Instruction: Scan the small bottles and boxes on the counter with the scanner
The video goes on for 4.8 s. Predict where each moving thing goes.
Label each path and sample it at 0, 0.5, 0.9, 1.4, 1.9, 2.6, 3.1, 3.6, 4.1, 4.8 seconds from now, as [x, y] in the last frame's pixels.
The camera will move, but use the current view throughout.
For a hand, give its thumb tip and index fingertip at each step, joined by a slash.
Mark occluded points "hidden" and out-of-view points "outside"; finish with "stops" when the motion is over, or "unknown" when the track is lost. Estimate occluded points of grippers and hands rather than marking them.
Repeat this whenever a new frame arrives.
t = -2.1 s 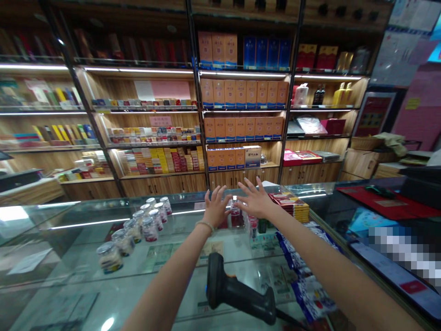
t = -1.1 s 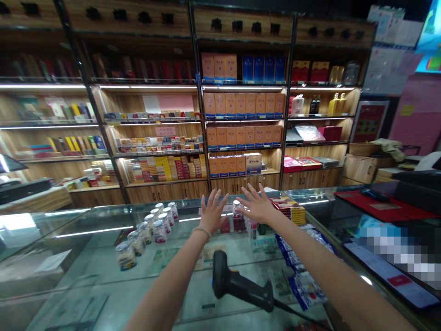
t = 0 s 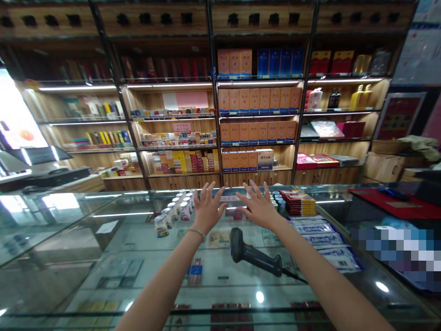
small white-capped bottle with pink label: [185, 211] [185, 211] [185, 211] [185, 211] [185, 211] [185, 211] [194, 220] [211, 224] [212, 220] [222, 212]
left hand: [224, 204]/[224, 189] [217, 210]/[216, 196] [205, 210]/[203, 195] [181, 211]/[176, 199] [180, 219]/[181, 205] [180, 217]/[182, 211] [189, 215]/[189, 214] [208, 218]/[208, 217] [208, 217]/[207, 213] [219, 221]/[215, 213]
right hand: [238, 208]/[237, 195] [231, 216]/[230, 201] [226, 217]/[225, 202] [205, 210]/[204, 197] [191, 214]/[187, 203] [189, 213]/[187, 208] [195, 215]/[196, 211] [214, 218]/[214, 214] [215, 215]/[215, 212] [230, 208]/[231, 206]

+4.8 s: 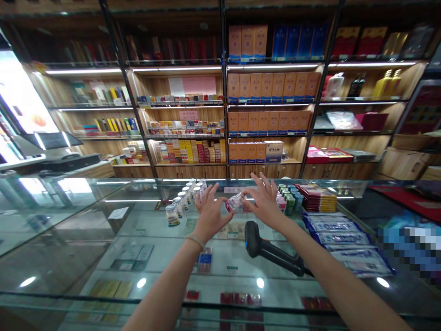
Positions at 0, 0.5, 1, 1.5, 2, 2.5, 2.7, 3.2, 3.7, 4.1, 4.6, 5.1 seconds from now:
small white-capped bottle with pink label: [235, 202] [243, 206] [244, 207] [244, 207] [244, 208] [244, 209] [244, 209] [244, 209] [245, 210] [244, 209] [238, 203] [237, 202]
left hand: [232, 212]/[227, 203] [236, 213]/[233, 205] [234, 210]/[234, 205] [239, 217]/[234, 199] [238, 215]/[234, 202] [239, 214]/[234, 205] [238, 215]/[234, 204] [239, 215]/[235, 205] [240, 215]/[235, 205] [238, 215]/[234, 205] [234, 210]/[228, 200] [232, 208]/[227, 198]
right hand: [244, 199]/[244, 196] [254, 208]/[252, 197] [254, 211]/[255, 201] [255, 210]/[256, 201] [255, 211]/[256, 203] [255, 210]/[252, 199] [257, 218]/[259, 197] [256, 254]/[264, 225] [254, 254]/[264, 240] [261, 250]/[263, 239] [276, 256]/[266, 230] [267, 261]/[260, 235]

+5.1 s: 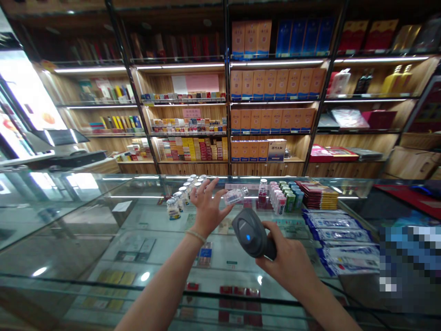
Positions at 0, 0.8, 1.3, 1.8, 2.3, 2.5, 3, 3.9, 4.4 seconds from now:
small white-capped bottle with pink label: [236, 196] [235, 196] [234, 195] [235, 195] [235, 196] [235, 196] [235, 196] [242, 198] [242, 204]
left hand: [231, 202]/[226, 193] [231, 202]/[226, 193] [231, 202]/[226, 192] [231, 201]/[226, 192] [232, 202]/[227, 193] [233, 202]/[227, 193] [233, 202]/[227, 193] [239, 206]/[232, 195] [241, 210]/[239, 200]
right hand: [264, 253]/[258, 229] [263, 248]/[259, 225] [261, 240]/[258, 224] [258, 245]/[261, 230] [254, 250]/[258, 235] [254, 253]/[257, 236] [256, 234]/[260, 215] [249, 193]/[253, 193] [248, 203]/[250, 198]

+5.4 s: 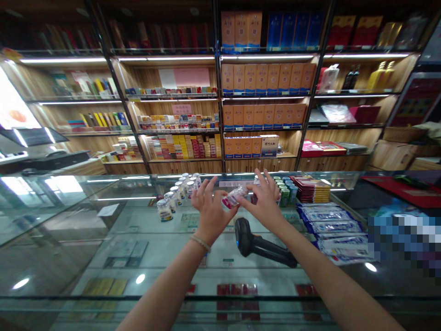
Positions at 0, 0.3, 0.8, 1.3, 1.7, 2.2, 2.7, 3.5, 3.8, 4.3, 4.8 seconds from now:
small white-capped bottle with pink label: [234, 198] [238, 197] [243, 197] [247, 181] [257, 180] [258, 187] stops
left hand: [235, 202]/[226, 196] [242, 206]/[229, 196] [239, 206]/[237, 199] [245, 190]/[242, 186] [259, 188]/[254, 186] [258, 195]/[253, 193] [256, 198]/[251, 197] [257, 197]/[257, 182] [255, 196]/[257, 184] [253, 193]/[257, 181] [254, 191]/[257, 179]
right hand: [238, 197]/[244, 192] [240, 197]/[245, 191] [244, 197]/[247, 190] [252, 179]/[254, 170] [263, 175]/[262, 171] [262, 185]/[262, 182] [261, 188]/[260, 184] [259, 196]/[262, 181] [259, 197]/[261, 182] [264, 178]/[261, 179] [265, 175]/[261, 176]

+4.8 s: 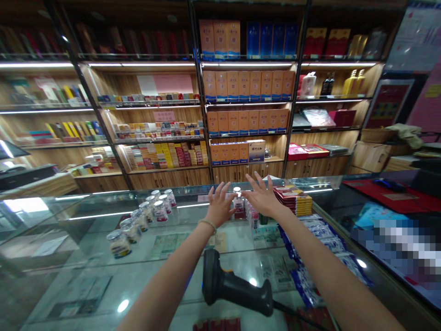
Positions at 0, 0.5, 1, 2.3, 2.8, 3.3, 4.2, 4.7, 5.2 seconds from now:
left hand: [234, 209]/[236, 196] [233, 207]/[236, 195] [232, 208]/[235, 194] [223, 205]/[224, 184] [203, 206]/[204, 188] [170, 213]/[171, 196] [144, 222]/[147, 207] [149, 224]/[154, 209] [146, 220]/[151, 216]
right hand: [242, 193]/[240, 193] [242, 193]/[240, 192] [242, 196]/[239, 193] [237, 206]/[234, 189] [226, 206]/[223, 190] [194, 215]/[192, 199] [165, 223]/[163, 204] [158, 222]/[159, 207] [158, 217]/[162, 213]

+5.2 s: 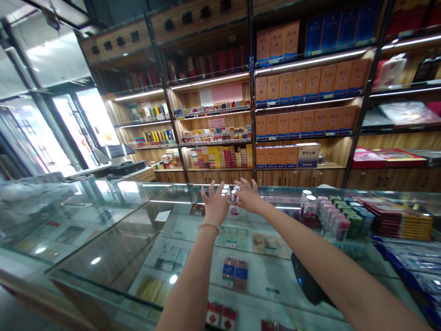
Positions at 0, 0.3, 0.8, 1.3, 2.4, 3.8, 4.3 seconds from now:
small white-capped bottle with pink label: [234, 205] [235, 207] [256, 219] [262, 222] [293, 205] [313, 221] [313, 218]
left hand: [227, 203]/[231, 200] [230, 204]/[232, 202] [252, 213]/[252, 212] [258, 229]/[254, 215] [293, 215]/[287, 209] [302, 223]/[301, 220] [314, 233]/[304, 208]
right hand: [235, 203]/[236, 200] [237, 205]/[238, 202] [258, 215]/[259, 211] [265, 217]/[264, 213] [304, 198]/[302, 195] [329, 224]/[324, 212] [333, 218]/[329, 214]

